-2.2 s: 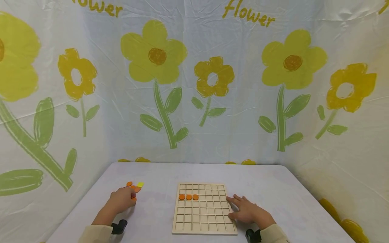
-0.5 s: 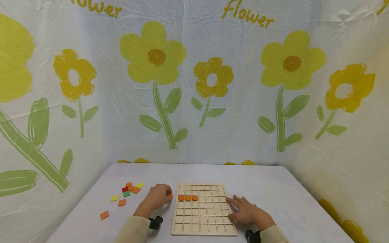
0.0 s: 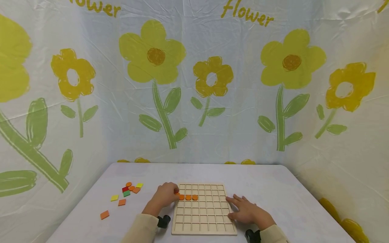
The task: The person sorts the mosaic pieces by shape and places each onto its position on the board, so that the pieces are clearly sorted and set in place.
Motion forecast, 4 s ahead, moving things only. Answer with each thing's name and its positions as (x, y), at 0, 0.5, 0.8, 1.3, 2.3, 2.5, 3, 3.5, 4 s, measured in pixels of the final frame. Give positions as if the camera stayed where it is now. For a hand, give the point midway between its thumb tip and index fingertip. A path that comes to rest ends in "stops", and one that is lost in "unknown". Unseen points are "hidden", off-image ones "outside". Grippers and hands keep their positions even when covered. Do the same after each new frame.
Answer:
orange round mosaic piece: (178, 195) (184, 196) (188, 196) (192, 196) (200, 197) stops
left hand: (179, 197) (185, 197) (188, 197) (192, 197) (201, 199) (202, 198) (204, 200) (204, 200) (198, 194)

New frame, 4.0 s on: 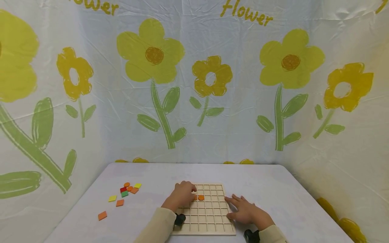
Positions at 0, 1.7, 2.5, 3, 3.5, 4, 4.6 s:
left hand: (197, 194) (158, 192) (142, 193) (136, 193) (132, 191) stops

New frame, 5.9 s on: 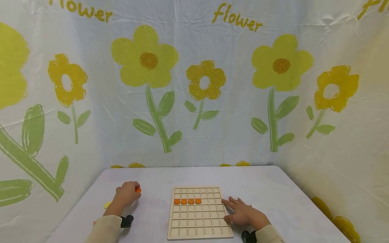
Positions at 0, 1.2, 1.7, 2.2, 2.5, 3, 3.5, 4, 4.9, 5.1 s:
orange round mosaic piece: (138, 191) (160, 194) (169, 195) (177, 195) (183, 195) (192, 197) (199, 198) (202, 198) (205, 200) (206, 200)
left hand: (139, 194) (161, 196) (171, 197) (180, 198) (185, 198) (194, 200) (200, 200) (204, 201) (207, 202) (207, 203)

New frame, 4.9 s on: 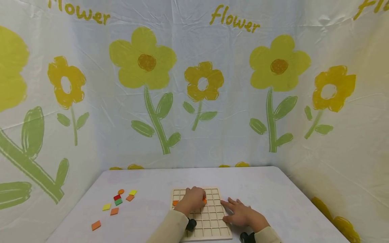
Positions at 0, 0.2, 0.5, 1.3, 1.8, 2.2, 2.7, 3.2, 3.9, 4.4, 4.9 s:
left hand: (206, 203) (206, 204) (206, 204) (200, 199) (192, 196) (183, 195) (172, 194) (161, 193) (146, 192) (139, 191) (131, 190)

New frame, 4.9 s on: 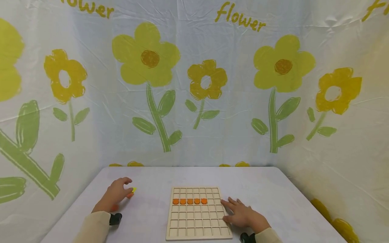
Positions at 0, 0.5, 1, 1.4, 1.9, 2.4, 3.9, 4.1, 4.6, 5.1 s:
orange round mosaic piece: hidden hidden hidden hidden hidden (126, 184) (155, 186) (157, 186) (164, 189) (174, 190)
left hand: (131, 188) (123, 188) (120, 189) (119, 190) (120, 190) (126, 186) (156, 189) (158, 188) (166, 192) (176, 192)

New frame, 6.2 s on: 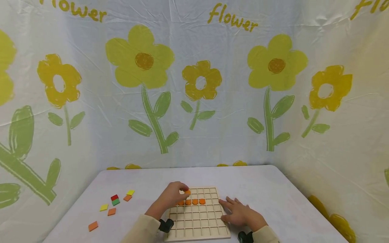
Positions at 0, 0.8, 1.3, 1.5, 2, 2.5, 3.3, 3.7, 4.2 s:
orange round mosaic piece: (187, 192) (199, 196) (203, 197) (204, 198) (206, 199) (208, 200) stops
left hand: (190, 195) (202, 198) (206, 199) (207, 200) (209, 201) (210, 203) (211, 203) (208, 201) (198, 200)

